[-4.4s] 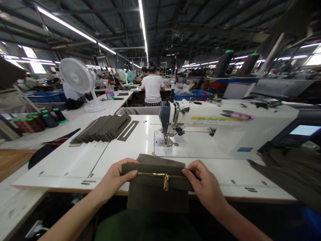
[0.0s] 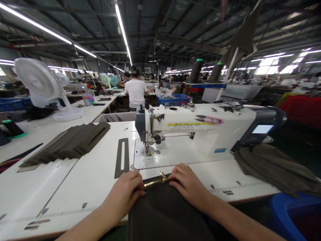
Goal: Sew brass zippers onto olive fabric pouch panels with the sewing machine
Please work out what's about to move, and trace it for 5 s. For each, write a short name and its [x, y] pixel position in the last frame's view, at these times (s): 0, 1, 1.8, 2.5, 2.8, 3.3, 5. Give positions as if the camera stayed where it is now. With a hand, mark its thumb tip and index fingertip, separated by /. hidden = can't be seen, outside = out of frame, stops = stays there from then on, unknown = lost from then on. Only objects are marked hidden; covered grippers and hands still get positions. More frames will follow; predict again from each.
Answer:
olive pouch panel with brass zipper: [163, 211] [161, 213] [166, 189] [176, 179] [177, 180] [174, 182] [167, 179]
left hand: [143, 190]/[144, 192] [149, 170]/[149, 176] [152, 192]/[150, 181] [164, 207]/[154, 167] [164, 205]/[154, 164] [162, 205]/[154, 163] unknown
right hand: [171, 181]/[170, 183] [178, 177]/[180, 178] [174, 172]/[178, 180] [179, 155]/[181, 157] [178, 151]/[178, 152] [163, 171]/[165, 155] [157, 172]/[149, 159]

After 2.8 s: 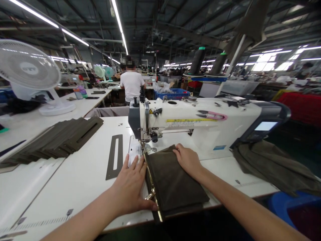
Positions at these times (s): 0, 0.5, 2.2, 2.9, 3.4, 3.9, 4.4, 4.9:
olive pouch panel with brass zipper: [175, 181] [172, 184] [164, 180] [168, 187] [168, 189] [167, 173] [167, 173] [166, 181]
olive slotted zipper facing strip: [115, 156] [115, 156] hidden [132, 196] [146, 187] [146, 177] [146, 178] [148, 185]
right hand: [176, 149]/[175, 149] [160, 171]/[162, 153] [153, 172]/[144, 158] [152, 182]/[147, 163] [155, 177]/[146, 161] [146, 174]/[143, 157] [150, 173]/[147, 156] [153, 178]/[145, 162]

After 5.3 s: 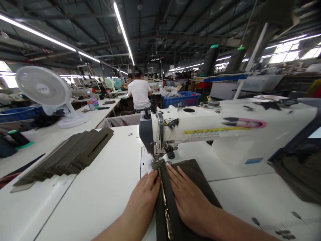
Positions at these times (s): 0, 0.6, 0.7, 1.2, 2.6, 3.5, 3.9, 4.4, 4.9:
olive pouch panel with brass zipper: [186, 197] [181, 184] [182, 184] [183, 185] [185, 181] [181, 168] [179, 163] [180, 162] [180, 160]
olive slotted zipper facing strip: [166, 199] [165, 188] [165, 189] [164, 190] [162, 182] [161, 169] [160, 162] [159, 161] [159, 159]
left hand: [153, 190]/[163, 180] [156, 181]/[162, 172] [157, 180]/[162, 172] [156, 178]/[162, 171] [153, 187]/[161, 180] [157, 173]/[161, 171] [154, 170]/[160, 169] [153, 171]/[150, 181] [158, 182]/[163, 177]
right hand: [172, 194]/[160, 175] [170, 185]/[159, 167] [170, 185]/[160, 168] [169, 184]/[160, 168] [168, 216]/[162, 213] [166, 191]/[160, 190] [164, 180]/[160, 182] [164, 165]/[163, 170] [166, 160]/[163, 164]

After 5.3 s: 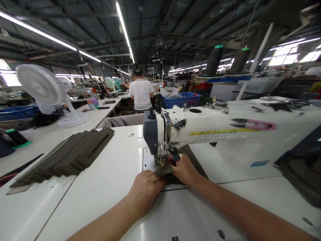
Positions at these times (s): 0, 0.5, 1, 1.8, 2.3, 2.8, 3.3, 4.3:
olive pouch panel with brass zipper: [182, 164] [183, 164] [182, 165] [182, 165] [182, 160] [181, 158] [179, 157] [185, 158]
left hand: [165, 183]/[166, 186] [164, 182]/[166, 185] [164, 188]/[165, 189] [160, 188]/[164, 186] [158, 176]/[162, 176] [157, 169]/[161, 171] [157, 167]/[159, 169] [174, 193]/[176, 175]
right hand: [167, 164]/[167, 168] [167, 159]/[169, 162] [170, 159]/[167, 162] [173, 194]/[166, 189] [171, 182]/[163, 177] [169, 171]/[164, 168] [166, 166]/[161, 168] [187, 176]/[185, 177]

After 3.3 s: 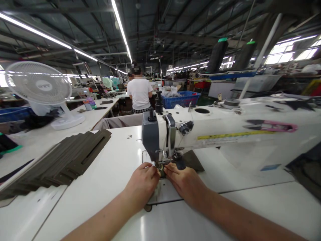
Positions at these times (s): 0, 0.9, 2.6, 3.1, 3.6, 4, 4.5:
olive pouch panel with brass zipper: [183, 163] [190, 165] [192, 185] [190, 181] [197, 194] [193, 190] [194, 190]
olive slotted zipper facing strip: [161, 169] [166, 167] [190, 173] [187, 171] [188, 170] [189, 166] [188, 166]
left hand: [158, 175]/[160, 176] [180, 208]/[181, 186] outside/[241, 226] [228, 228]/[242, 220] [161, 182]/[164, 178] [155, 174]/[158, 176] [159, 179]/[162, 178]
right hand: [168, 174]/[163, 175] [193, 185]/[190, 186] unknown

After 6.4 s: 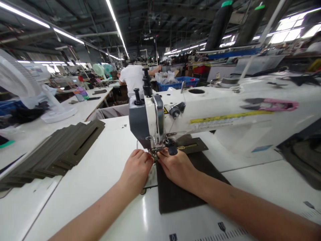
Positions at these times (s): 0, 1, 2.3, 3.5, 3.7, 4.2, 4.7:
olive pouch panel with brass zipper: [185, 171] [177, 181] [177, 215] [177, 197] [185, 186] [194, 189] [192, 204]
olive slotted zipper facing strip: [181, 148] [171, 163] [176, 180] [186, 177] [197, 168] [191, 173] [161, 208]
left hand: [152, 162]/[154, 163] [147, 180]/[155, 181] [161, 174]/[163, 173] [158, 167]/[163, 167] [155, 162]/[162, 161] [153, 161]/[154, 163] [153, 219]/[160, 219]
right hand: [160, 158]/[157, 160] [199, 175]/[191, 175] [199, 192]/[190, 200] [207, 210]/[199, 194] [228, 179]/[234, 192] [145, 205]/[147, 189] unknown

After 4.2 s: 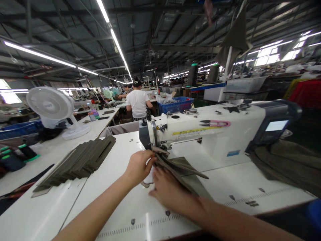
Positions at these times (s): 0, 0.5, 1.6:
olive pouch panel with brass zipper: [182, 177] [179, 183] [180, 182]
olive slotted zipper facing strip: [180, 167] [160, 187] [165, 189]
left hand: [154, 158]/[155, 160] [155, 192]/[160, 194] [153, 173]/[157, 166]

